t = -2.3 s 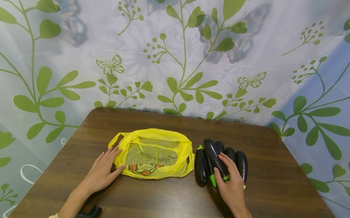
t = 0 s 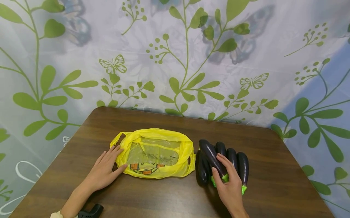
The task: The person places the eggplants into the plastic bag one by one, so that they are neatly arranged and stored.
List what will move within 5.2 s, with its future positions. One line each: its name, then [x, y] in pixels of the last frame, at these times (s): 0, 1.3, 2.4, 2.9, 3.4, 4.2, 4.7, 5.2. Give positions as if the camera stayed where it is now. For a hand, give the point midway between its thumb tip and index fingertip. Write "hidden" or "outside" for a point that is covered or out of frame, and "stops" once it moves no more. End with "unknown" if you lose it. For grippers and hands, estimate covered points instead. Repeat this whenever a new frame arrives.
dark purple eggplant with green stem: [212, 159] [211, 158] [203, 156] [201, 155] [198, 155] [195, 155] [194, 156] [191, 155]
right hand: [217, 163] [215, 162] [208, 160] [205, 159] [202, 159] [199, 159] [198, 160] [195, 160]

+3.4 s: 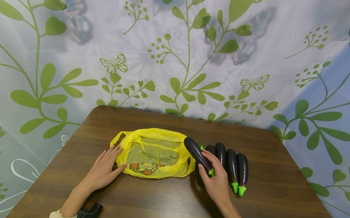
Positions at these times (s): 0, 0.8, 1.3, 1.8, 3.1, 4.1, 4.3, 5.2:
dark purple eggplant with green stem: [199, 156] [196, 156] [194, 156] [192, 156] [185, 154] [177, 153] [176, 153] [173, 153]
right hand: [203, 159] [200, 160] [198, 160] [196, 160] [189, 159] [181, 157] [180, 157] [176, 157]

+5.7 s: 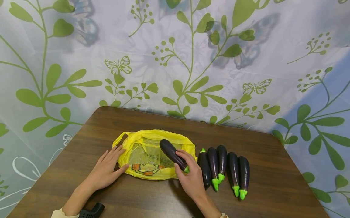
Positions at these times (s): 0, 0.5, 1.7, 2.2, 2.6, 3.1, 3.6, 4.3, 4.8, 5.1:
dark purple eggplant with green stem: [174, 155] [173, 155] [171, 157] [171, 158] [170, 159] [169, 159] [169, 159] [169, 159] [168, 158] [166, 157]

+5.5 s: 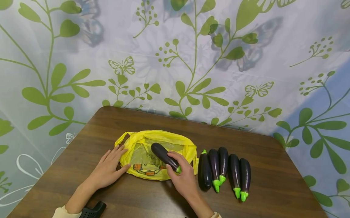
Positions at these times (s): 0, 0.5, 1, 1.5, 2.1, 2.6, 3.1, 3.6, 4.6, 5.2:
dark purple eggplant with green stem: [165, 157] [163, 156] [159, 155] [155, 155] [151, 154] [147, 154] [141, 157] [138, 159] [138, 156] [137, 156]
right hand: [169, 160] [165, 159] [161, 158] [157, 157] [152, 156] [149, 156] [143, 160] [142, 163] stops

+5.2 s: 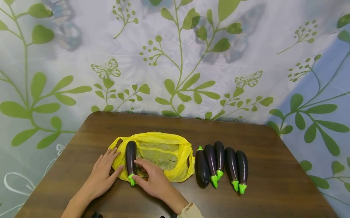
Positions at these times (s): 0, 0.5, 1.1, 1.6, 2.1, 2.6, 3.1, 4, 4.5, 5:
dark purple eggplant with green stem: [131, 160] [131, 158] [133, 157] [138, 159] stops
left hand: [125, 160] [126, 155] [131, 154] [132, 155] stops
right hand: [134, 169] [134, 169] [135, 170] [140, 169] [150, 168] [160, 168] [170, 169] [183, 167] [193, 166] [198, 163]

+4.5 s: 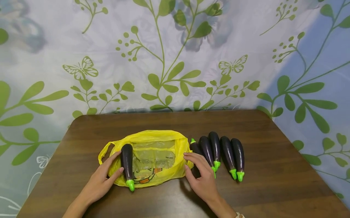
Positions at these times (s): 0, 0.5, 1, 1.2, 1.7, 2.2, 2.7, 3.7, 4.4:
right hand: [186, 163] [192, 159] [195, 158] stops

